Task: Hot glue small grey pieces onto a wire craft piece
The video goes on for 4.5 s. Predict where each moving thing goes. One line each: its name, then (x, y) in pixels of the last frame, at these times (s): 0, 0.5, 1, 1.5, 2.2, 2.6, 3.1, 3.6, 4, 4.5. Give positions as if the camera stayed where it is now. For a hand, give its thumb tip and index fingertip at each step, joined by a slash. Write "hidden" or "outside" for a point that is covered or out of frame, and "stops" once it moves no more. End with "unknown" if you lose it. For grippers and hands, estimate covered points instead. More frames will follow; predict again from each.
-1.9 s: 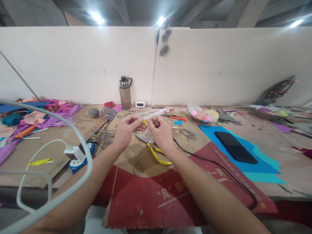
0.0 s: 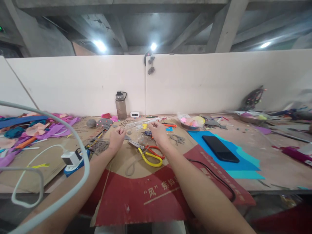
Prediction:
small yellow craft piece with grey strand: (145, 127) (139, 135) (138, 137) (139, 136) (138, 138) (137, 137) (138, 137) (138, 137) (136, 133) (136, 133)
left hand: (125, 130)/(120, 135) (121, 128)/(115, 132) (121, 126)/(120, 125) (129, 130)/(130, 132) (125, 128)/(125, 127) (136, 129)/(136, 133) (137, 135)/(138, 135) (138, 136)/(139, 137) (135, 134)/(136, 136) (135, 132)/(136, 134)
right hand: (148, 124)/(148, 127) (141, 132)/(143, 135) (140, 133)/(142, 137) (141, 133)/(143, 136) (140, 135)/(142, 137) (139, 133)/(140, 135) stops

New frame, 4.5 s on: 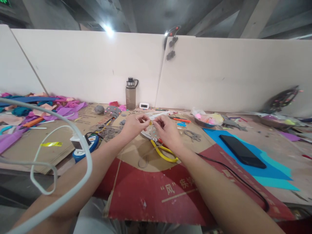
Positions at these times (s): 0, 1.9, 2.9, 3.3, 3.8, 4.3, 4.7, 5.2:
small yellow craft piece with grey strand: (151, 122) (142, 112) (140, 111) (140, 112) (140, 111) (140, 111) (139, 110) (138, 109)
left hand: (150, 121)/(150, 123) (141, 110)/(140, 112) (139, 109)/(138, 112) (139, 109)/(138, 113) (140, 109)/(138, 112) (140, 109)/(138, 113) (138, 108)/(136, 111) (137, 107)/(135, 111)

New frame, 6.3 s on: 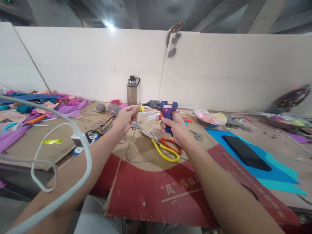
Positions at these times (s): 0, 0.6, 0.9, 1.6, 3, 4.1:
blue hot glue gun: (165, 108) (164, 108) (163, 108) (164, 108) (162, 109) (169, 127)
left hand: (141, 106)/(139, 110) (140, 106)/(138, 111) (140, 106)/(138, 111) (139, 105)/(137, 109) (138, 106)/(136, 110) (144, 112)/(144, 112)
right hand: (161, 118)/(163, 115) (159, 119)/(162, 116) (159, 120)/(162, 116) (160, 120)/(162, 115) (160, 120)/(160, 116) (171, 118)/(172, 122)

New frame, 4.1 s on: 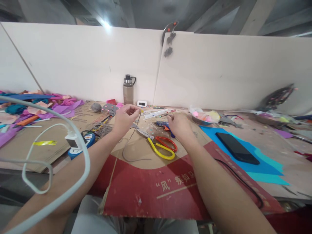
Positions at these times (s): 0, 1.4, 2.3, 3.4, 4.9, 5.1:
small yellow craft piece with grey strand: (141, 111) (148, 114) (148, 115) (149, 115) (151, 118) (150, 118)
left hand: (139, 111)/(140, 111) (149, 112)/(147, 113) (148, 113)/(147, 114) (149, 113)/(148, 113) (151, 115)/(150, 117) (150, 115)/(149, 117)
right hand: (166, 117)/(167, 121) (153, 116)/(153, 118) (154, 116)/(154, 118) stops

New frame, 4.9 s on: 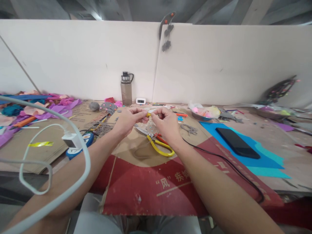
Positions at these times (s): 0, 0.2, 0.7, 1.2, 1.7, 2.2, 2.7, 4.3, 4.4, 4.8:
small yellow craft piece with grey strand: (149, 115) (148, 116) (149, 117) (148, 119) (146, 118) (148, 120) (140, 114) (136, 107) (136, 107) (133, 106)
blue hot glue gun: hidden hidden hidden hidden hidden hidden hidden (163, 122) (164, 121) (163, 102)
left hand: (149, 112)/(148, 115) (148, 113)/(147, 114) (149, 114)/(150, 117) (148, 117)/(147, 119) (147, 116)/(146, 118) (150, 118)/(151, 118) (138, 111)/(139, 113) (135, 104)/(135, 106) (135, 103)/(135, 106) (132, 103)/(132, 105)
right hand: (153, 114)/(153, 116) (153, 115)/(153, 117) (154, 116)/(153, 117) (151, 118)/(151, 119) (150, 117)/(149, 118) (152, 118)/(151, 119) (151, 118)/(149, 121) (162, 123)/(163, 127) (162, 122)/(164, 126) (159, 116)/(157, 110)

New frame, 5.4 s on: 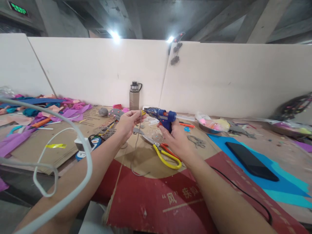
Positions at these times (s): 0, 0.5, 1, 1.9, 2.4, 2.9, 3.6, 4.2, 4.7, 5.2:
small yellow craft piece with grey strand: (143, 113) (144, 114) (144, 114) (144, 114) (144, 113) (143, 114) (144, 113) (142, 112) (147, 115) (155, 122)
blue hot glue gun: (163, 116) (163, 117) (161, 118) (162, 118) (162, 118) (162, 118) (163, 117) (169, 114) (169, 132) hidden
left hand: (142, 111)/(141, 113) (143, 111)/(142, 113) (144, 111)/(143, 113) (144, 111)/(143, 113) (143, 111)/(142, 113) (144, 111)/(143, 113) (143, 111)/(143, 113) (141, 110)/(141, 112) (145, 115)/(146, 114) (151, 122)/(153, 121)
right hand: (161, 125)/(161, 118) (161, 126)/(160, 119) (160, 126)/(160, 122) (160, 126)/(160, 120) (161, 126)/(160, 121) (160, 126)/(160, 122) (161, 126)/(161, 120) (165, 123)/(165, 120) (169, 131)/(176, 134) (155, 124)/(159, 122)

